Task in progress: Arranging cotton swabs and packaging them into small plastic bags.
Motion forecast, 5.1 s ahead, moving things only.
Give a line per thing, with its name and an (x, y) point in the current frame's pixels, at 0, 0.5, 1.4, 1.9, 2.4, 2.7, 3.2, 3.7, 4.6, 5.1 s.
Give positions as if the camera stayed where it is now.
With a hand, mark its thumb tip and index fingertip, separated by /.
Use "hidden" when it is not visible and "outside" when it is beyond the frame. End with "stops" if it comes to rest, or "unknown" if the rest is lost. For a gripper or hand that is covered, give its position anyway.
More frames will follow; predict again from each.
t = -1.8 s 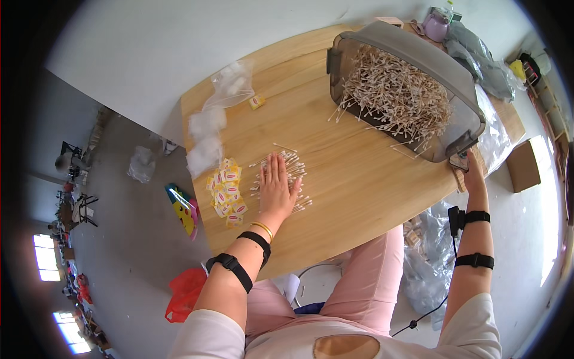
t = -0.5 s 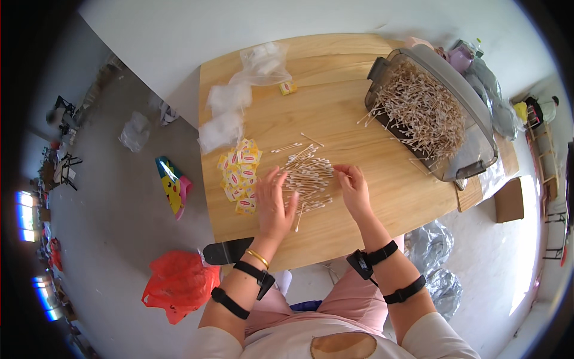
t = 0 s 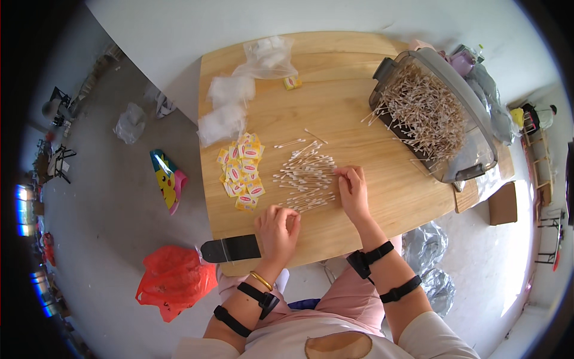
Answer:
batch of wooden cotton swabs: (307, 176) (311, 175) (302, 171) (303, 174) (312, 171) (309, 173) (308, 166) (305, 155) (302, 157) hidden
left hand: (300, 220)/(293, 217) (318, 204)/(298, 164) (317, 200)/(295, 155) (322, 205)/(298, 164) (327, 197)/(300, 151) (320, 174)/(300, 138) (324, 175)/(305, 137) (326, 189)/(309, 151) (326, 168)/(306, 135) unknown
right hand: (342, 177)/(338, 172) (331, 161)/(330, 146) (302, 177)/(307, 151) (302, 151)/(299, 135) (333, 160)/(330, 147) (348, 177)/(355, 159) (342, 177)/(352, 159) stops

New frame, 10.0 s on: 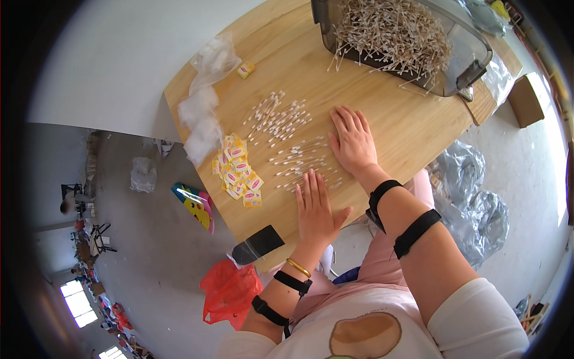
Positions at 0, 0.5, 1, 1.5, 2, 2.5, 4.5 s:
left hand: (352, 208)/(317, 177) (347, 201)/(312, 171) (314, 208)/(274, 185) (293, 234)/(264, 219) (278, 249)/(271, 239) (286, 195)/(277, 183) (283, 165)/(265, 151)

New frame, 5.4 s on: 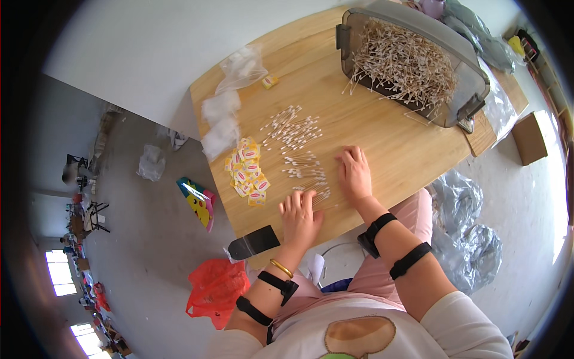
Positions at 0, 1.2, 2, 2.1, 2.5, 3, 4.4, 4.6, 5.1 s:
left hand: (322, 211)/(315, 195) (293, 168)/(269, 152) (302, 167)/(279, 149) (294, 174)/(271, 156) (313, 194)/(289, 169) (334, 211)/(310, 183) (341, 215)/(314, 186) (341, 217)/(315, 189) (330, 210)/(307, 182)
right hand: (342, 164)/(339, 158) (336, 163)/(332, 149) (304, 155)/(296, 142) (314, 154)/(306, 140) (314, 184)/(308, 163) (347, 175)/(348, 156) stops

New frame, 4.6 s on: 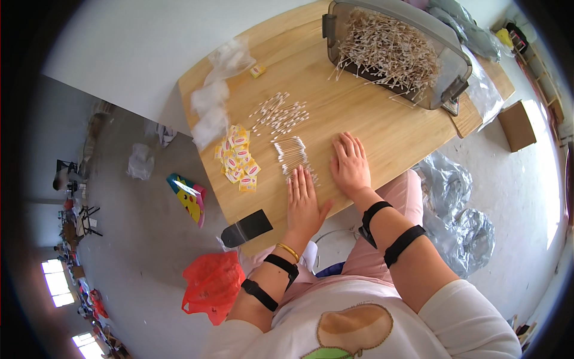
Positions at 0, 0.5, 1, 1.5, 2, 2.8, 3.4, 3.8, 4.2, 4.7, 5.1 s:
batch of wooden cotton swabs: (291, 153) (292, 153) (292, 152) (294, 152) (295, 153) (294, 156) (295, 161) stops
left hand: (333, 200)/(306, 172) (321, 192)/(297, 165) (322, 188)/(298, 161) unknown
right hand: (335, 157)/(336, 139) (336, 157)/(337, 139) (336, 157)/(337, 139) (336, 159)/(337, 140) (336, 158)/(336, 141) (335, 159)/(336, 141) (304, 146)/(300, 134) (314, 145)/(307, 134) (333, 155)/(330, 141) stops

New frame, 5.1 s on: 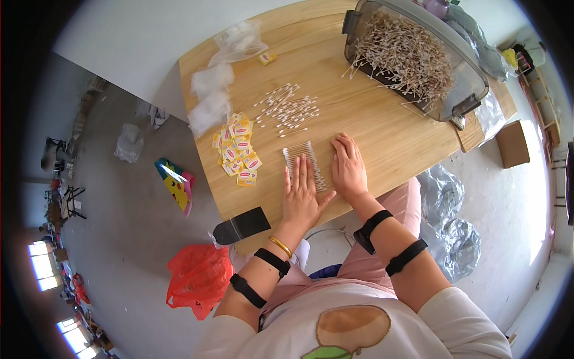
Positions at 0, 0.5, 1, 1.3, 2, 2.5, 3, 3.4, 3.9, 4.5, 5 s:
batch of wooden cotton swabs: (303, 160) (303, 163) (299, 162) (297, 158) (299, 153) (301, 152) (303, 156) (302, 159) (303, 159) (299, 144) (297, 145)
right hand: (337, 155)/(334, 140) (337, 162)/(337, 141) (310, 177)/(309, 148) (310, 167)/(308, 141) (342, 157)/(346, 135) (342, 157)/(346, 135) (340, 143)/(340, 126) (312, 151)/(319, 145) (313, 133)/(314, 129) (310, 106)/(307, 93) (302, 118)/(295, 104)

